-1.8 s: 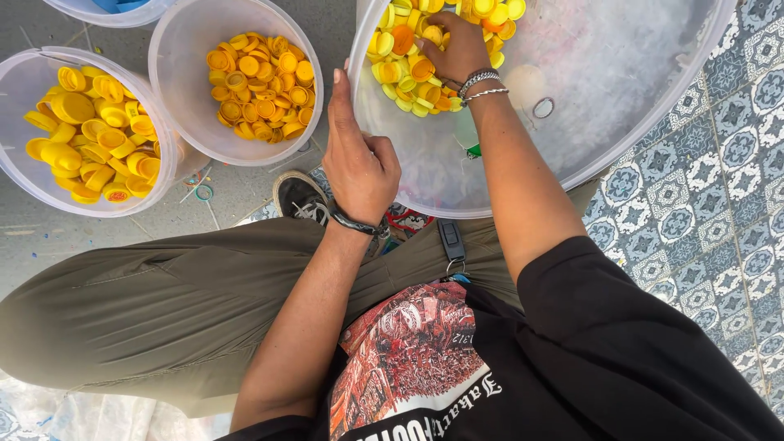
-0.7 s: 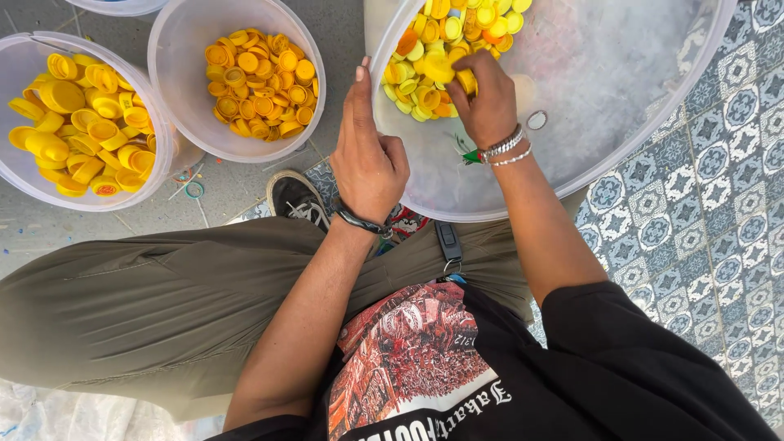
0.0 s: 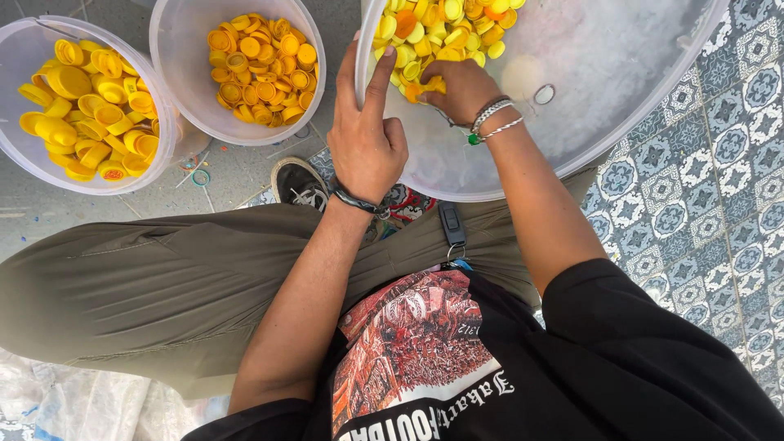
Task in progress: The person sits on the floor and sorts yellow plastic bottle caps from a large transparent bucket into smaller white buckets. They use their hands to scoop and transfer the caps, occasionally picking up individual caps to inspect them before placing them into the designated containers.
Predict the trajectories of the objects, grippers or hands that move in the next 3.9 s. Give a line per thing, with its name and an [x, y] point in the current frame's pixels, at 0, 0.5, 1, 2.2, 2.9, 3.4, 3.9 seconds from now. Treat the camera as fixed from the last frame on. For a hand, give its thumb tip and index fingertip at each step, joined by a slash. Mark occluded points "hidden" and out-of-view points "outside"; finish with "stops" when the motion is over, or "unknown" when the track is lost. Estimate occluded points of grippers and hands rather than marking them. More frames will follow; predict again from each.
large transparent bucket: [537, 64] [545, 53] [491, 25] [536, 72] [545, 75] [547, 70] [553, 66]
handful of yellow bottle caps: [434, 85] [454, 90] hidden hidden hidden hidden hidden
left hand: [380, 121]/[391, 49] [383, 117]/[395, 47] [397, 116]/[381, 75] [375, 132]/[387, 64] [371, 129]/[382, 61] [374, 130]/[387, 60] [375, 131]/[389, 61]
right hand: [424, 86]/[431, 63] [470, 69]/[441, 80] [251, 76]/[211, 39] [472, 9]/outside [437, 34]/outside [467, 5]/outside [465, 8]/outside

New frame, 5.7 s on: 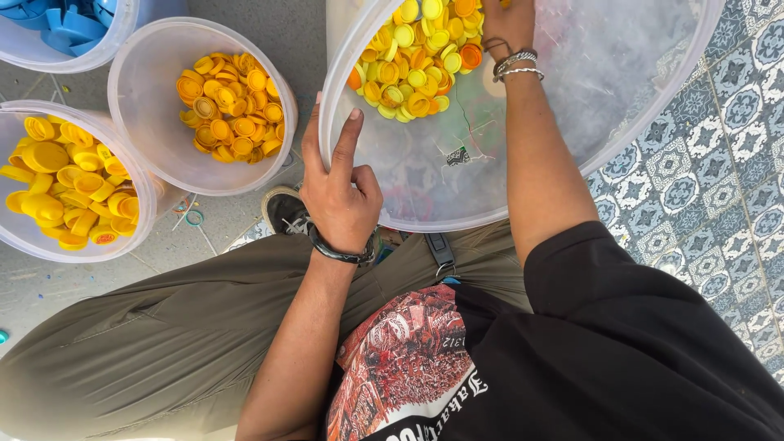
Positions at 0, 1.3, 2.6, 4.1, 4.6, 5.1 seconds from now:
large transparent bucket: [514, 83] [499, 65] [434, 183] [532, 125] [545, 120] [544, 121]
left hand: [347, 168]/[356, 110] [351, 163]/[348, 107] [402, 166]/[400, 136] [367, 195]/[377, 147] [371, 200]/[384, 148] [373, 201]/[387, 150]

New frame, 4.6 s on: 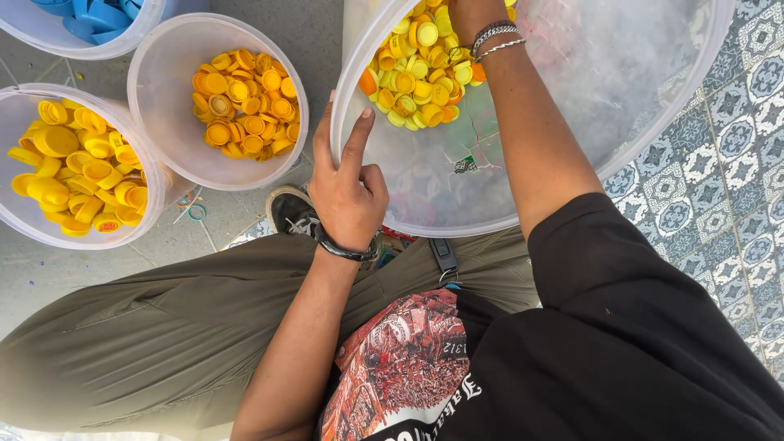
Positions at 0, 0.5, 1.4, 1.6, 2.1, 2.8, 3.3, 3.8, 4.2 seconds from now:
large transparent bucket: [529, 86] [529, 88] [521, 89] [513, 97] [506, 113] [511, 114] [516, 107] [516, 105] [516, 111]
handful of yellow bottle caps: hidden hidden [457, 27] [477, 41] [469, 100] [484, 42] [466, 64] [437, 97] [205, 165]
left hand: [357, 166]/[370, 109] [360, 168]/[373, 111] [360, 162]/[373, 108] [361, 162]/[370, 107] [359, 166]/[365, 110] [361, 170]/[370, 115] [357, 163]/[369, 109] [362, 164]/[371, 111] [390, 155]/[359, 120]

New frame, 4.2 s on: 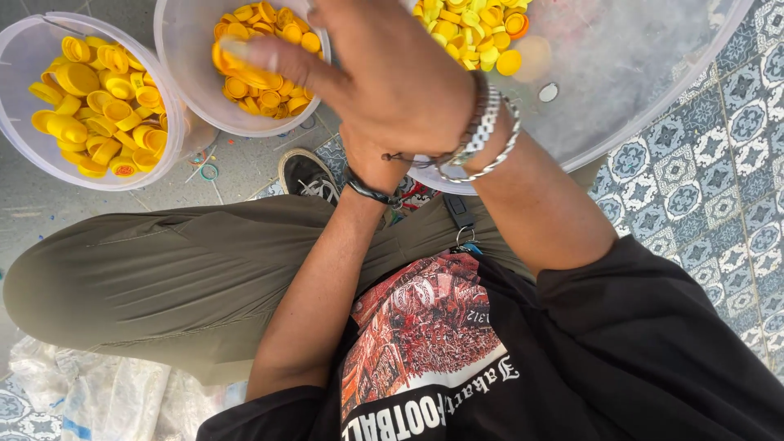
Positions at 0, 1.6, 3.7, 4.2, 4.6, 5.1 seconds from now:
large transparent bucket: [557, 59] [486, 55] [523, 58] [518, 56] [508, 49] [441, 23]
left hand: [417, 104]/[392, 57] [312, 125]/[305, 66] [326, 129]/[335, 60] [324, 129]/[333, 62] [320, 131]/[325, 64] [339, 108]/[337, 47]
right hand: [310, 42]/[311, 16] outside outside/[455, 2] unknown

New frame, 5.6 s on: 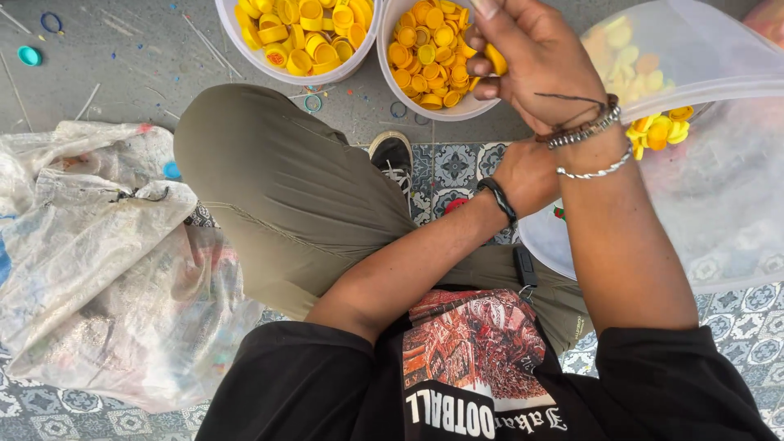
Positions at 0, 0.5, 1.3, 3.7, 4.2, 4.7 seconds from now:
large transparent bucket: [680, 141] [660, 134] [665, 138] [729, 243] stops
left hand: [577, 165]/[592, 139] [596, 159]/[624, 129] [581, 175]/[601, 126] [556, 170]/[636, 147] [557, 170]/[643, 149] [556, 172]/[643, 155]
right hand: [483, 8]/[471, 25] [431, 29]/[446, 23] [424, 68]/[420, 62] [571, 119]/[573, 118] unknown

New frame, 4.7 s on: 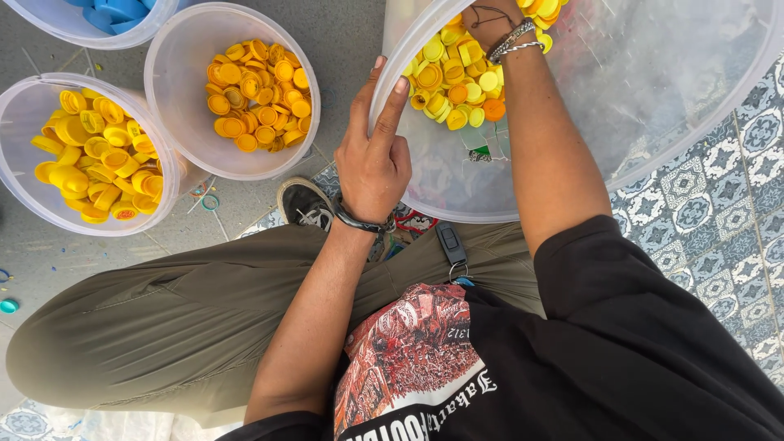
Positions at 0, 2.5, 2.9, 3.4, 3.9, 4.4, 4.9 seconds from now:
large transparent bucket: [576, 77] [577, 71] [578, 68] [561, 50] [449, 48] [466, 46] [551, 78]
handful of yellow bottle caps: hidden hidden hidden [451, 20] [226, 164] hidden hidden
left hand: [385, 135]/[405, 80] [384, 135]/[404, 80] [384, 136]/[403, 79] [380, 124]/[391, 70] [392, 119]/[349, 74] [398, 114]/[407, 70] [371, 138]/[383, 86]
right hand: [461, 14]/[462, 5] outside [406, 31]/[410, 24] [430, 26]/[434, 6] [236, 179]/[208, 142] [247, 113]/[229, 95] unknown

